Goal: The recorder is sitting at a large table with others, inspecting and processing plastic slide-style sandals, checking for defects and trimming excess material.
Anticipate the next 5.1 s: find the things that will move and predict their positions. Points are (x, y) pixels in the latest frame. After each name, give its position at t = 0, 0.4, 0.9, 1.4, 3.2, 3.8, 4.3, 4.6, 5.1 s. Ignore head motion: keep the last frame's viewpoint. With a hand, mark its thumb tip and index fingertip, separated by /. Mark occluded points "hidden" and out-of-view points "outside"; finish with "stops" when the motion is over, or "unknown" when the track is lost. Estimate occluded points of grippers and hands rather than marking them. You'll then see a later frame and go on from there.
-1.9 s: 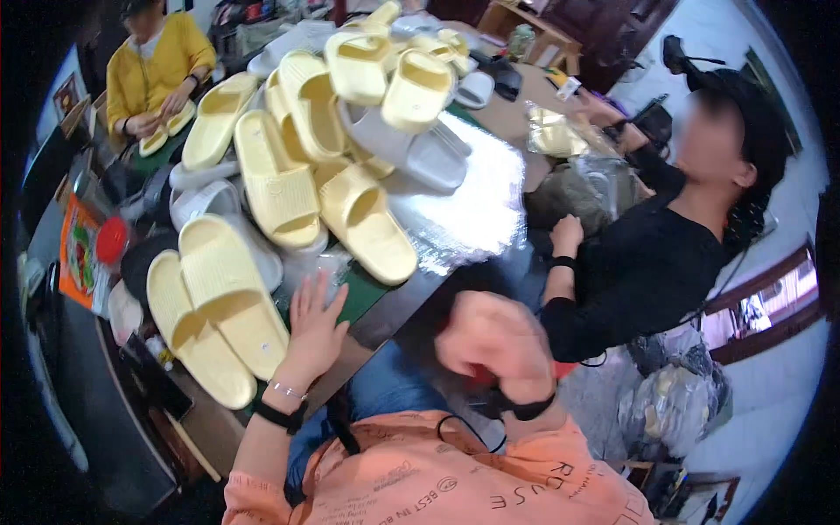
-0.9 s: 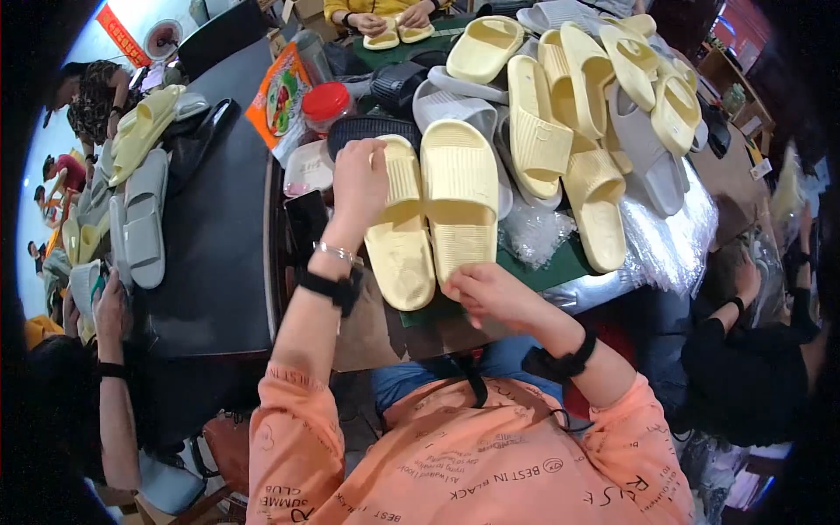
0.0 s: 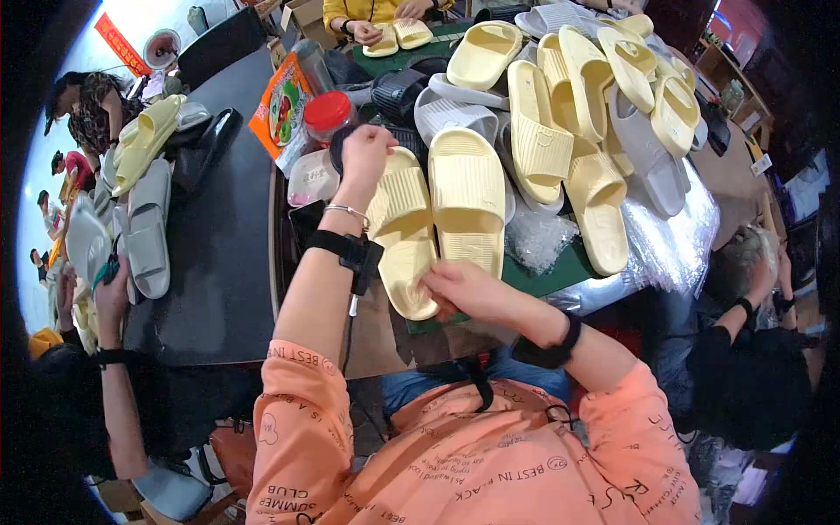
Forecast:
pale yellow slide sandal: (467, 210) (467, 210) (481, 217) (477, 227) stops
thin clear plastic tie: hidden (446, 129) (447, 134) (448, 140) (438, 148) (429, 153) (432, 151) (429, 154) (427, 159)
left hand: (386, 134)/(388, 137) (435, 129)/(438, 131) (464, 151)/(462, 153) (420, 137)/(430, 139) (424, 149)/(431, 145) (418, 151)/(427, 150) (423, 150)/(431, 147) (421, 157)/(426, 154) (417, 158)/(421, 160)
right hand: (427, 279)/(425, 291) (484, 279)/(481, 270) (446, 222)/(441, 215) (441, 158)/(446, 145) (444, 155)/(442, 160) (438, 160)/(440, 160) (439, 156)/(441, 158) (438, 162)/(439, 162) (431, 163)/(433, 164)

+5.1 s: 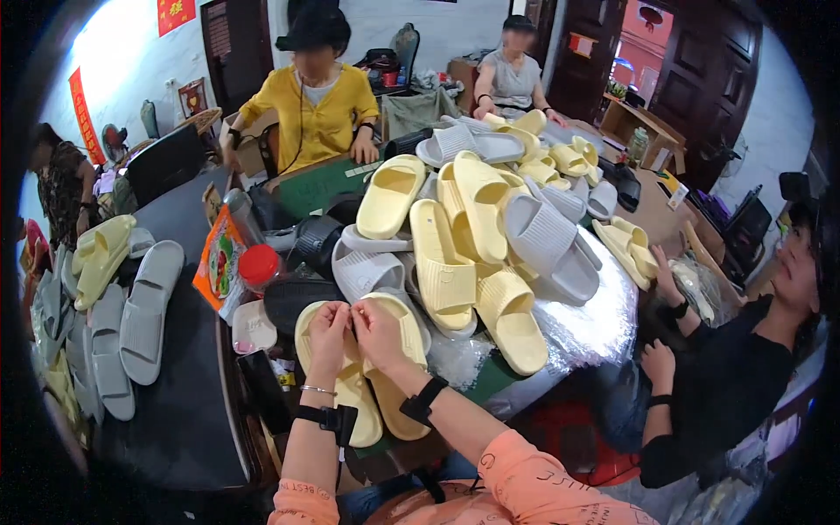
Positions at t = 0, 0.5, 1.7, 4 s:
pale yellow slide sandal: (341, 374) (341, 374) (592, 232) hidden
pale yellow slide sandal: (396, 365) (396, 365) (612, 234) hidden
light grey slide sandal: (143, 336) (143, 336) (143, 336) (446, 362)
light grey slide sandal: (156, 282) (156, 282) (156, 282) (629, 296)
left hand: (342, 307)/(346, 307) (334, 306)/(339, 308) (162, 365)/(161, 358) (362, 413)/(376, 405)
right hand: (354, 311)/(356, 312) (361, 336)/(363, 326) (608, 202)/(608, 196) (582, 353)/(570, 302)

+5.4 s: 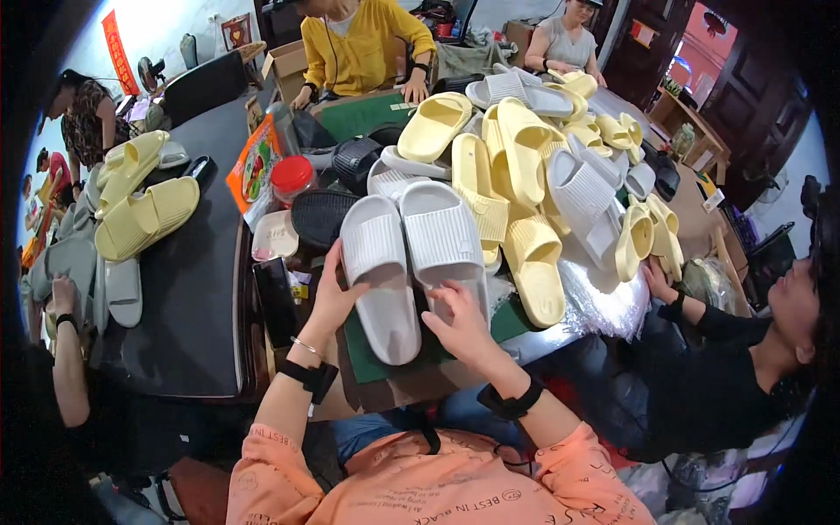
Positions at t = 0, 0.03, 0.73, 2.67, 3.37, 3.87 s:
light grey slide sandal: (381, 278) (383, 277) (357, 259) (362, 252) (366, 263) (366, 263)
light grey slide sandal: (446, 257) (447, 257) (422, 258) stops
thin clear plastic tie: hidden hidden hidden hidden (392, 315) (390, 295)
left hand: (370, 285)/(344, 239) (370, 287)/(347, 240) (353, 288)/(335, 258) (397, 262)/(377, 248) (399, 319)/(403, 312) (387, 276)/(390, 267)
right hand: (428, 317)/(434, 293) (431, 317)/(435, 294) (369, 298)/(378, 261) (571, 459)/(572, 459) (404, 286)/(404, 295) (388, 306)/(383, 319)

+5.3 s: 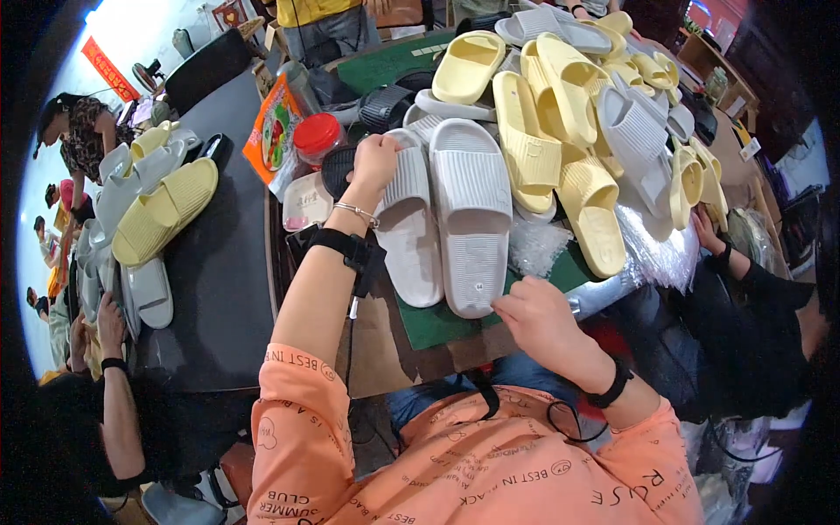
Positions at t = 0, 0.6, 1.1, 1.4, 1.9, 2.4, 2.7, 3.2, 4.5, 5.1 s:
light grey slide sandal: (471, 217) (477, 218) (477, 215) (476, 212) (474, 216) (478, 234) stops
thin clear plastic tie: hidden (446, 128) (448, 134) (449, 137) (451, 142) (424, 142) (447, 145) (440, 152) (447, 149) (431, 153)
left hand: (390, 139)/(394, 150) (438, 125)/(438, 129) (439, 127)/(442, 133) (447, 131)/(450, 138) (449, 142)/(450, 147) (415, 142)/(422, 142) (435, 149)/(438, 143) (431, 152)/(436, 146) (444, 153)/(449, 154) (406, 149)/(428, 145)
right hand: (503, 310)/(501, 307) (455, 260)/(460, 235) (462, 275)/(456, 266) (459, 230)/(467, 220) (458, 245)/(462, 231) (435, 144)/(437, 143) (459, 149)/(458, 150) (451, 157)/(451, 156) (451, 157)/(451, 161) (483, 193)/(491, 203)

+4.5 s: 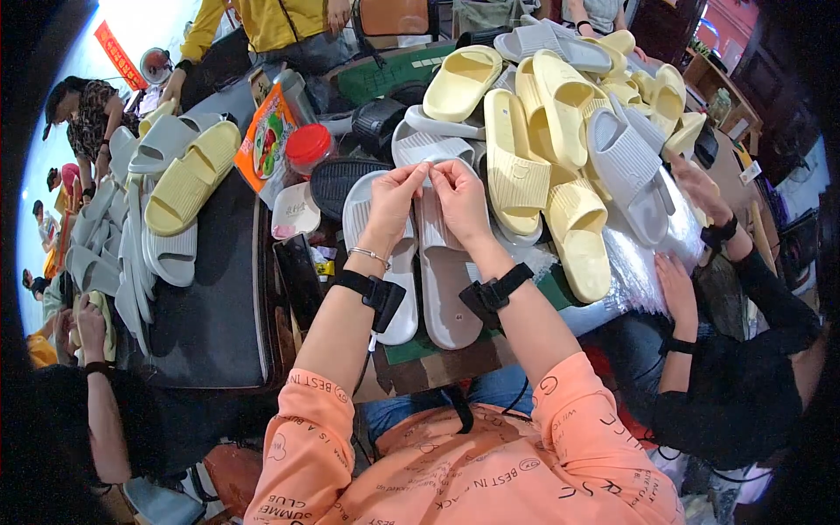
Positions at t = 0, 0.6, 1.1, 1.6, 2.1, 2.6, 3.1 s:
light grey slide sandal: (385, 260) (385, 260) (393, 258) (605, 104) (639, 132) (638, 156) (638, 156)
light grey slide sandal: (450, 256) (450, 256) (460, 241) (632, 159) (645, 187) (656, 219) (656, 219)
nested pair of yellow slides: (193, 177) (193, 177) (193, 177) (193, 177) (193, 177) (173, 179) (136, 219)
left hand: (426, 169)/(431, 169) (389, 162)/(413, 159) (374, 162)/(395, 154) (208, 196)/(223, 187) (169, 220)/(152, 219) (159, 243)/(165, 245) (148, 291)/(153, 287)
right hand: (433, 172)/(433, 176) (459, 211)/(467, 221) (409, 275)/(413, 250) (642, 116)/(650, 103) (642, 148)/(642, 146) (556, 191)/(550, 182) (363, 284)/(356, 269)

